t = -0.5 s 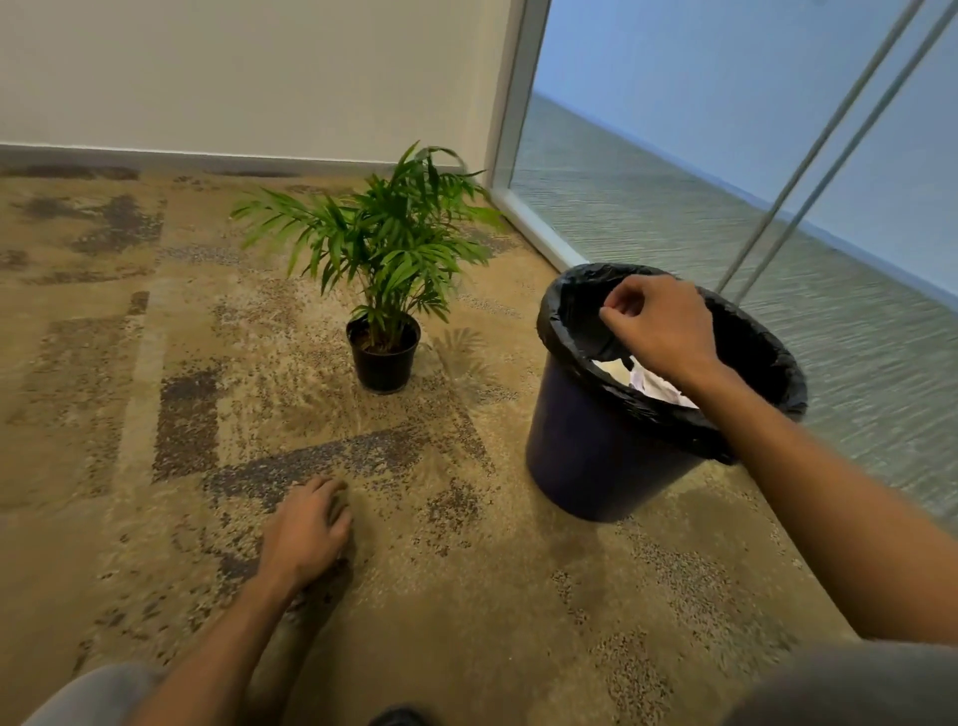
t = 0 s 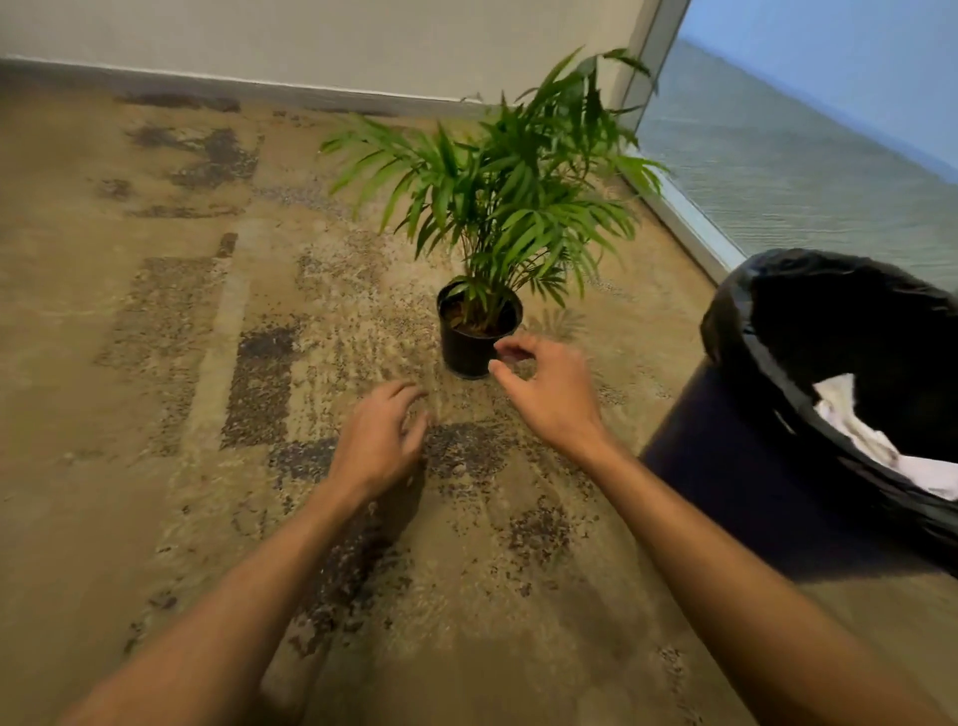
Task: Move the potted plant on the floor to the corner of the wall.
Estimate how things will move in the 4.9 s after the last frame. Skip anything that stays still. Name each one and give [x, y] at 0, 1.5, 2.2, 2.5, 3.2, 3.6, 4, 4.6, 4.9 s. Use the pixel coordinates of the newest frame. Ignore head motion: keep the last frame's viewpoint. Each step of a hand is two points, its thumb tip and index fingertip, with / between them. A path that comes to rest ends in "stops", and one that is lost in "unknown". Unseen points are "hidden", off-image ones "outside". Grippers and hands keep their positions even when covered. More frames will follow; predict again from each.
small potted palm in a black pot: [486, 247] outside outside hidden outside outside outside [583, 27] [573, 64]
left hand: [429, 403]/[427, 377] outside outside unknown
right hand: [492, 357]/[499, 338] outside outside unknown

